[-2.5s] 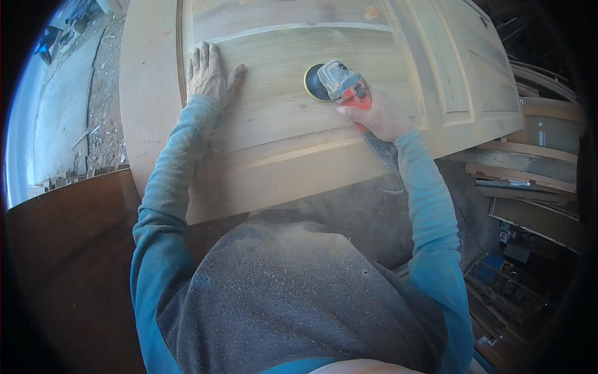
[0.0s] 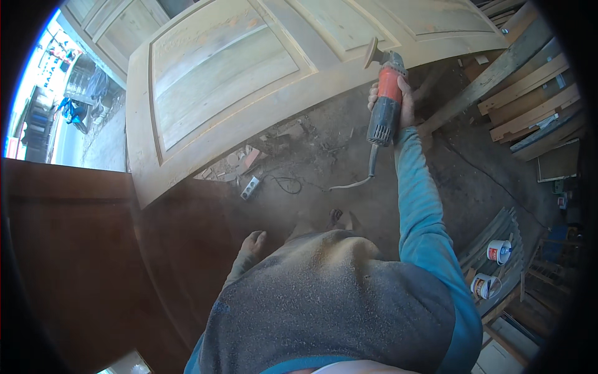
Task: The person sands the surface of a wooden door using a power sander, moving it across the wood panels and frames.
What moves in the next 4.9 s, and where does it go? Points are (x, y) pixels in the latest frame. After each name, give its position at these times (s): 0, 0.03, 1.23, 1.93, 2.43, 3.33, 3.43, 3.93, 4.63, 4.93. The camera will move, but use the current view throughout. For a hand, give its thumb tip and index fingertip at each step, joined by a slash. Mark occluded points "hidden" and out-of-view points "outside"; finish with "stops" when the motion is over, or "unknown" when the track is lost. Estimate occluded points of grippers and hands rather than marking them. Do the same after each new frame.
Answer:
red and grey corded power sander: (388, 93) (384, 93) (185, 194) (233, 165) (317, 124) (426, 73) (406, 76) (348, 90) (458, 66) (447, 68)
left hand: (262, 233)/(259, 232) (263, 234)/(260, 233) (251, 272)/(256, 273) (247, 255)/(247, 255) (261, 237)/(259, 237) (262, 259)/(261, 261) (263, 250)/(262, 252) (252, 215)/(251, 218) unknown
right hand: (400, 77)/(374, 83) (397, 77)/(371, 82) (175, 177)/(176, 187) (217, 167)/(226, 154) (297, 125)/(316, 113) (415, 65)/(422, 70) (393, 69)/(399, 74) (339, 88)/(355, 95) (448, 56)/(450, 65) (442, 59)/(442, 64)

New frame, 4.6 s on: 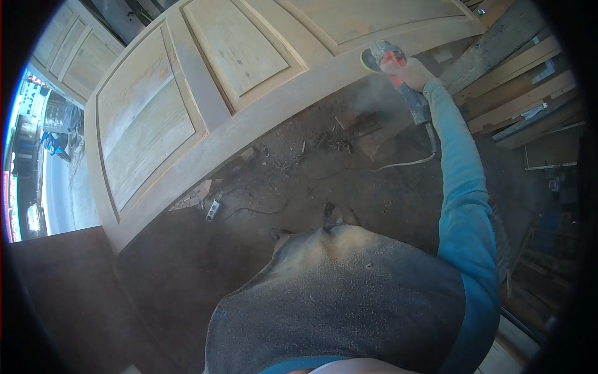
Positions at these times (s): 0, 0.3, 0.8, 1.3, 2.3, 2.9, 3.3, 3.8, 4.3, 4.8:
red and grey corded power sander: (399, 77) (380, 84) (304, 111) (295, 133) (162, 223) (258, 163) (160, 228) (142, 237) (208, 190) (256, 177)
right hand: (382, 68)/(391, 75) (369, 76)/(376, 78) (279, 110)/(299, 108) (276, 132)/(290, 124) (152, 230)/(165, 205) (237, 159)/(252, 150) (149, 233)/(165, 210) (135, 241)/(147, 222) (184, 193)/(209, 184) (229, 178)/(253, 158)

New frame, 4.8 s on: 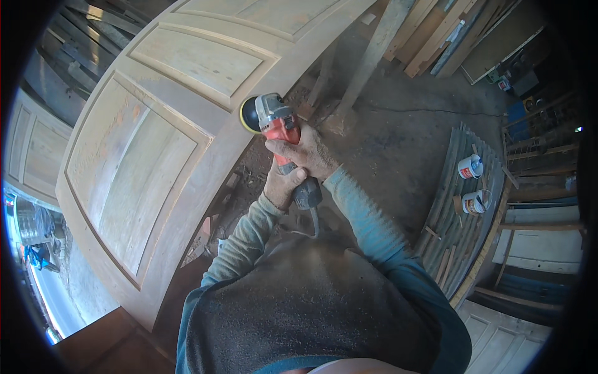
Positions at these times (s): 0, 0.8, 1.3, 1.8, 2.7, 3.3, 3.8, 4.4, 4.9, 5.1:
red and grey corded power sander: (287, 143) (325, 78) (354, 46) (356, 19) (304, 64) (305, 65) (323, 74) (365, 33) (336, 61) (318, 72)
left hand: (301, 172)/(298, 148) (329, 69)/(330, 67) (358, 39)/(353, 41) (356, 10)/(356, 19) (305, 59)/(308, 60) (308, 62)/(311, 61) (321, 68)/(324, 67) (367, 22)/(367, 27) (334, 55)/(338, 57) (317, 67)/(322, 66)
right hand: (270, 146)/(276, 129) (318, 84)/(328, 73) (345, 46)/(350, 42) (350, 16)/(352, 21) (293, 72)/(299, 66) (297, 75)/(296, 69) (314, 78)/(317, 67) (357, 31)/(357, 30) (328, 63)/(330, 55) (315, 75)/(323, 65)

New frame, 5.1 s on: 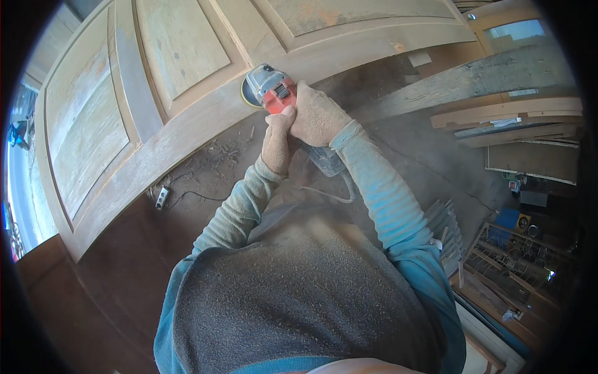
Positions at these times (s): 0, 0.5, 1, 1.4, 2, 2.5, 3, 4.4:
red and grey corded power sander: (291, 112) (400, 62) (409, 61) (382, 57) (412, 68) (375, 55) (413, 71) (389, 59)
left hand: (289, 108)/(305, 101) (402, 51)/(395, 62) (417, 47)/(406, 60) (384, 43)/(387, 56) (418, 53)/(413, 66) (380, 42)/(384, 56) (419, 61)/(413, 75) (392, 50)/(394, 56)
right hand: (279, 119)/(306, 101) (390, 52)/(396, 58) (405, 58)/(407, 63) (375, 50)/(379, 55) (411, 68)/(412, 68) (371, 50)/(374, 55) (403, 61)/(408, 68) (380, 55)/(381, 56)

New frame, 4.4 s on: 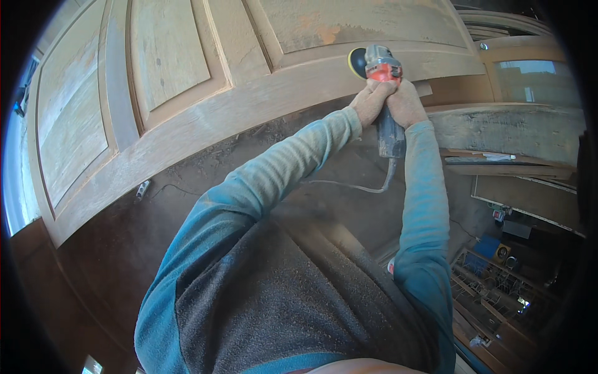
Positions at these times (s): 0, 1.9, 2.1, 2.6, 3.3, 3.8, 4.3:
red and grey corded power sander: (386, 90) (364, 117) (259, 153) (292, 100) (290, 72) (270, 24) outside
left hand: (391, 83)/(392, 86) (379, 110)/(386, 108) (258, 153)/(278, 139) (289, 99)/(302, 91) (289, 66)/(301, 60) (263, 18)/(282, 18) outside
right hand: (377, 85)/(378, 84) (356, 107)/(364, 103) (247, 161)/(274, 138) (282, 106)/(282, 87) (276, 86)/(278, 66) (256, 35)/(257, 25) outside

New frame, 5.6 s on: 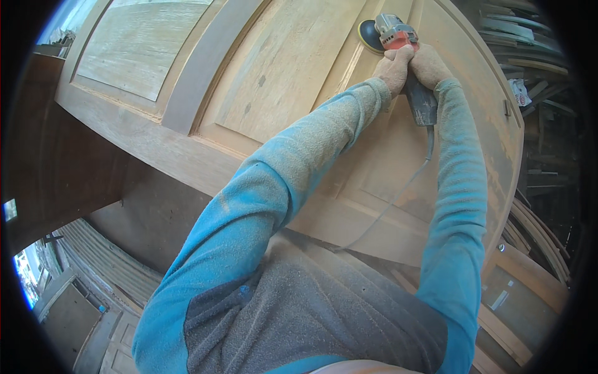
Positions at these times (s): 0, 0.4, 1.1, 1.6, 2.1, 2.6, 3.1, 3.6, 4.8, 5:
red and grey corded power sander: (406, 59) (411, 33) (418, 84) (405, 131) (395, 135) (352, 201) (348, 228) (357, 199) (411, 47) (406, 91)
left hand: (407, 46)/(411, 57) (413, 22)/(413, 30) (419, 71)/(423, 83) (403, 129)/(406, 135) (215, 218)/(226, 214) (204, 254)/(206, 251) (194, 260)/(192, 262) (188, 254)/(189, 255) (160, 125)/(156, 112) (163, 127)/(159, 111)
right hand: (402, 53)/(400, 52) (408, 29)/(410, 31) (414, 77)/(413, 75) (394, 125)/(397, 119) (380, 136)/(390, 124) (333, 206)/(349, 184) (332, 229)/(347, 208) (335, 199)/(349, 182) (402, 32)/(408, 35) (391, 80)/(400, 81)

